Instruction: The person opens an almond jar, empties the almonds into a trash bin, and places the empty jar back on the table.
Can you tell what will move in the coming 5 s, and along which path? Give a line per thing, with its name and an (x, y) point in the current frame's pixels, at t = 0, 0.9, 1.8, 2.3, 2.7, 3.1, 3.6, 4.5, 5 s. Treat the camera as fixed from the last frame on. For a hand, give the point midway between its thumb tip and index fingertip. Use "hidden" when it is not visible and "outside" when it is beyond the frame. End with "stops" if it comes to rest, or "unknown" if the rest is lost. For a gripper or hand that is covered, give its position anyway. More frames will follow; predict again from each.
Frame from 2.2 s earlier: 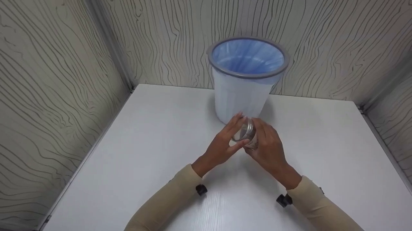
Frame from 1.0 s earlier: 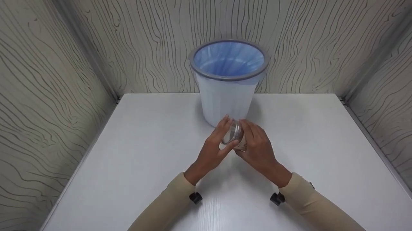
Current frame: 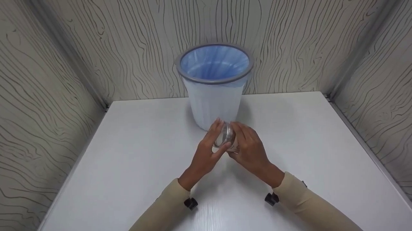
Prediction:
clear round jar lid: (223, 135) (221, 135) (221, 135) (221, 136) (222, 136) (222, 135) (213, 135) (207, 134) (206, 138)
left hand: (232, 138) (230, 138) (230, 137) (229, 137) (228, 136) (229, 135) (222, 132) (211, 132) (209, 133)

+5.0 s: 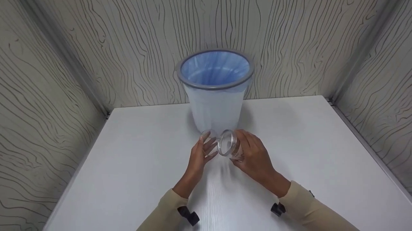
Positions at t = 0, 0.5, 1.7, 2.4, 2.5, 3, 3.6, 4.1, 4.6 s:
clear round jar lid: (208, 144) (210, 149) (210, 155) (212, 155) (212, 156) (214, 159) (213, 162) stops
left hand: (211, 139) (211, 142) (211, 149) (212, 152) (213, 153) (213, 156) stops

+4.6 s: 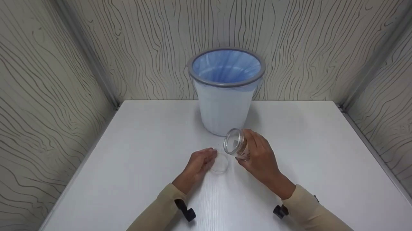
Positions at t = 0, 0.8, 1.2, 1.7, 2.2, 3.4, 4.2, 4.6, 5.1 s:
left hand: (217, 156) (215, 154) (214, 153) (214, 154) (211, 150) (193, 116) (189, 99) (184, 91) (185, 82)

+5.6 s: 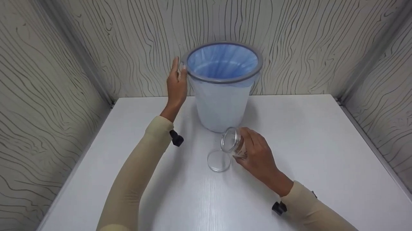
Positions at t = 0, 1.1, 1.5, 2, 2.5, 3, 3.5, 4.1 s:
clear almond jar: (235, 143) (236, 143) (236, 144) (237, 144) (240, 141) (244, 138) (246, 133) (250, 124)
left hand: (186, 68) (197, 64) stops
right hand: (241, 148) (242, 148) (242, 149) (243, 148) (246, 146) (251, 143) (253, 138) (256, 129)

